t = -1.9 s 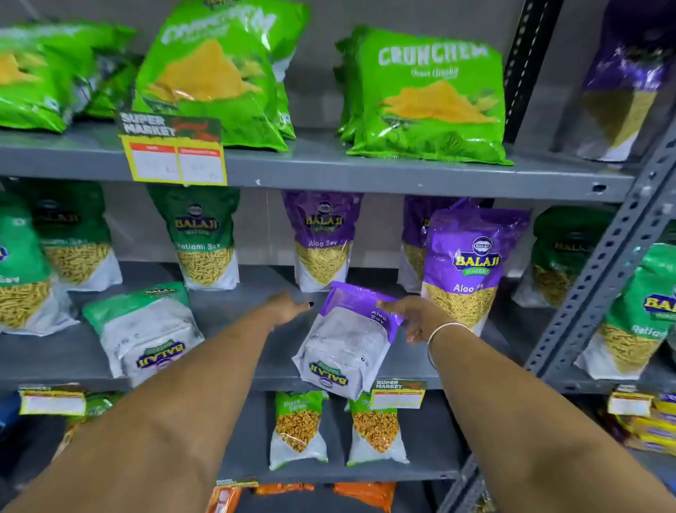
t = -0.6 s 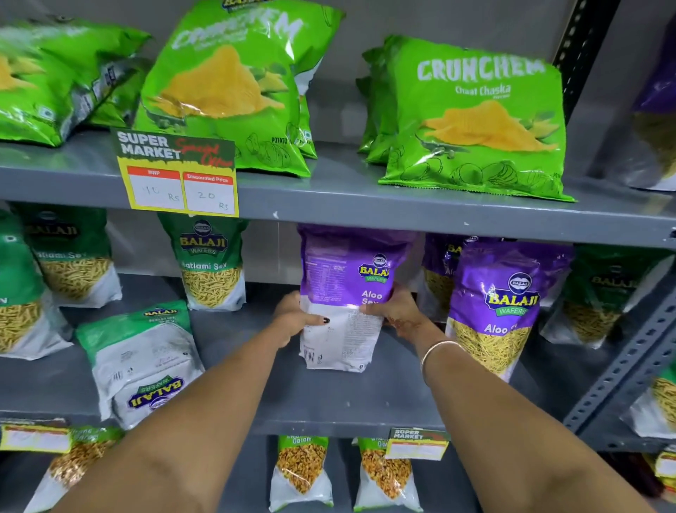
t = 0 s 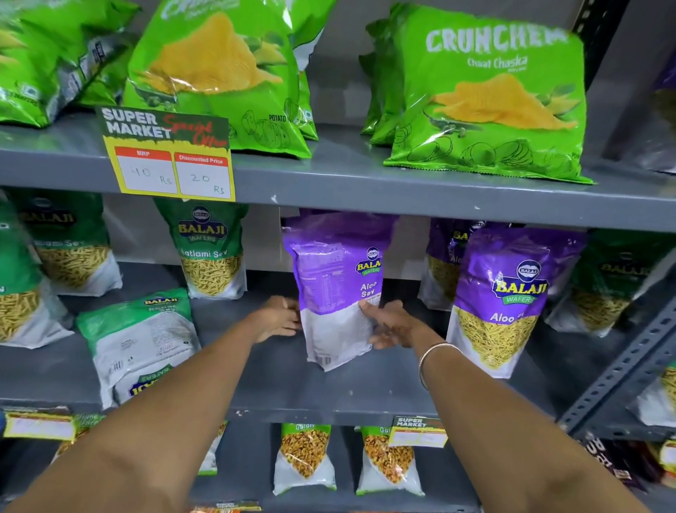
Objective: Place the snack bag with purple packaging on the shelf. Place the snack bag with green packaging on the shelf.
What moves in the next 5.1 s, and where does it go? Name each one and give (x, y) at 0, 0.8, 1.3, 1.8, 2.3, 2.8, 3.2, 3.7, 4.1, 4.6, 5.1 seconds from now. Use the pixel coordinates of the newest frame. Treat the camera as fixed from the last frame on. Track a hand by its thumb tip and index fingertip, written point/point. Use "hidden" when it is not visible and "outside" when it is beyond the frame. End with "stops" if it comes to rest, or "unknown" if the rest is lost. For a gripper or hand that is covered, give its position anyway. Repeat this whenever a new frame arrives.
purple Balaji Aloo Sev bag: (338, 288) (346, 298) (350, 285) (344, 284) (362, 285) stops
green Balaji Ratlami Sev bag: (140, 347) (140, 347) (140, 347) (140, 347) (140, 347) (138, 348) (124, 345) (109, 316) (167, 274) (176, 278) (173, 286)
left hand: (299, 322)/(311, 313) (322, 332)/(319, 298) (331, 325)/(310, 297) (337, 326)/(307, 301) (262, 298)/(250, 289) (117, 329)/(111, 345) (113, 337)/(104, 339) (95, 316)/(98, 308) (143, 294)/(144, 269) (134, 307)/(151, 292) (168, 320)/(176, 292)
right hand: (356, 302)/(378, 309) (362, 337)/(358, 307) (364, 330)/(358, 309) (358, 327)/(355, 302) (355, 349)/(372, 354) (180, 321)/(188, 335) (134, 337)/(174, 337) (139, 331)/(153, 326) (188, 319)/(209, 287) (199, 308)/(232, 297) (146, 348)/(166, 316)

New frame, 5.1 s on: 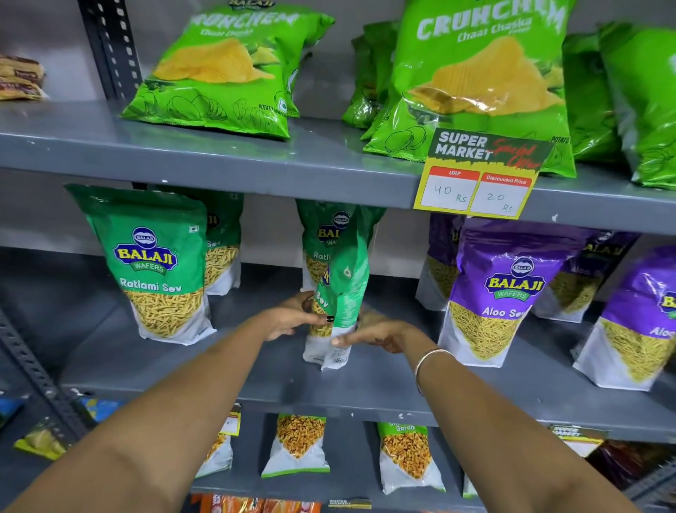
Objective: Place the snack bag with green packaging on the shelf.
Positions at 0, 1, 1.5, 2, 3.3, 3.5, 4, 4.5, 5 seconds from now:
green Balaji Ratlami Sev bag: (152, 264) (152, 264) (152, 264) (152, 264) (150, 283) (144, 288) (132, 294) stops
left hand: (329, 324)/(318, 295) (315, 323)/(305, 302) (321, 324)/(309, 306) (235, 346)/(227, 359) (136, 346)/(137, 313) (128, 356)/(131, 320) (123, 362)/(128, 325) (129, 359)/(131, 323) (118, 368)/(114, 334)
right hand: (327, 351)/(323, 320) (357, 331)/(355, 308) (355, 330)/(348, 304) (323, 358)/(335, 365) (149, 345)/(172, 317) (143, 354)/(170, 323) (136, 362)/(163, 330) (141, 359)/(168, 327) (171, 363)/(212, 327)

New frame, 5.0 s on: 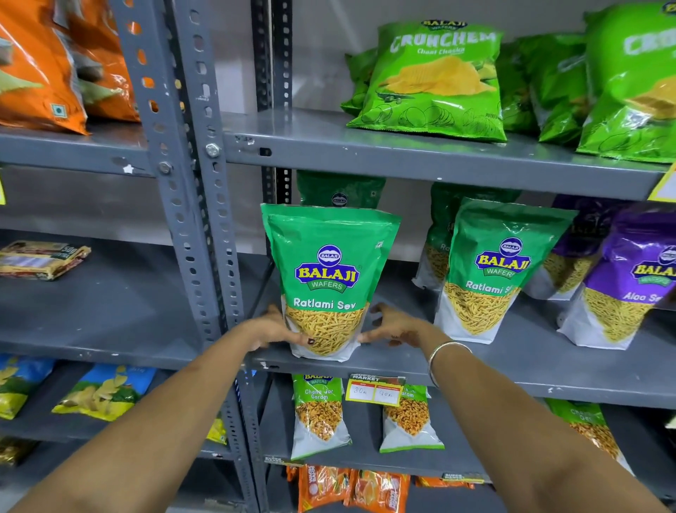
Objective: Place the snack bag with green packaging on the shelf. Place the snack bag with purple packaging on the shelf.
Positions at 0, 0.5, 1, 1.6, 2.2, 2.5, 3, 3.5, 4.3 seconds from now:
green Balaji Ratlami Sev bag: (494, 271) (494, 271) (492, 272) (495, 290) (490, 290) (490, 290) (491, 292) (492, 293) (475, 292)
green Balaji Ratlami Sev bag: (327, 282) (288, 282) stops
left hand: (310, 344)/(282, 316) (422, 338)/(408, 341) (474, 322)/(437, 304) (477, 345)/(442, 320) (469, 342)/(440, 319) (470, 343)/(442, 320) (473, 344)/(443, 322) (477, 347)/(444, 323) (610, 342)/(573, 306)
right hand: (356, 339)/(369, 310) (506, 347)/(521, 345) (499, 324)/(492, 297) (506, 343)/(500, 318) (506, 342)/(501, 317) (505, 342)/(500, 318) (505, 346)/(501, 320) (507, 346)/(503, 322) (632, 348)/(637, 336)

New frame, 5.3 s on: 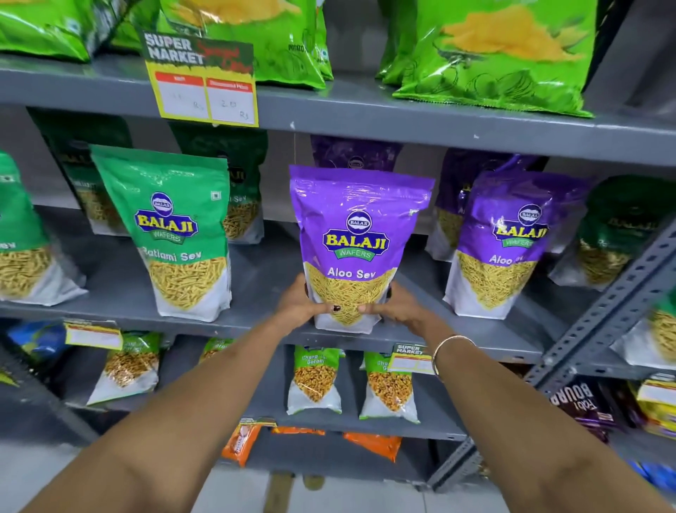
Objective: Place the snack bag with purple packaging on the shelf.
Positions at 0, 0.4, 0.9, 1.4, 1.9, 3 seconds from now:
purple Balaji Aloo Sev bag: (505, 244) (505, 244) (505, 244) (505, 244) (500, 244) (505, 265)
left hand: (336, 308)/(317, 279) (336, 307)/(317, 280) (339, 307)/(307, 270) (447, 308)/(438, 268) (482, 300)/(448, 286) (487, 321)/(463, 307)
right hand: (356, 310)/(366, 283) (360, 311)/(366, 286) (365, 309)/(381, 287) (501, 301)/(521, 289) (526, 299)/(508, 276) (512, 319)/(512, 308)

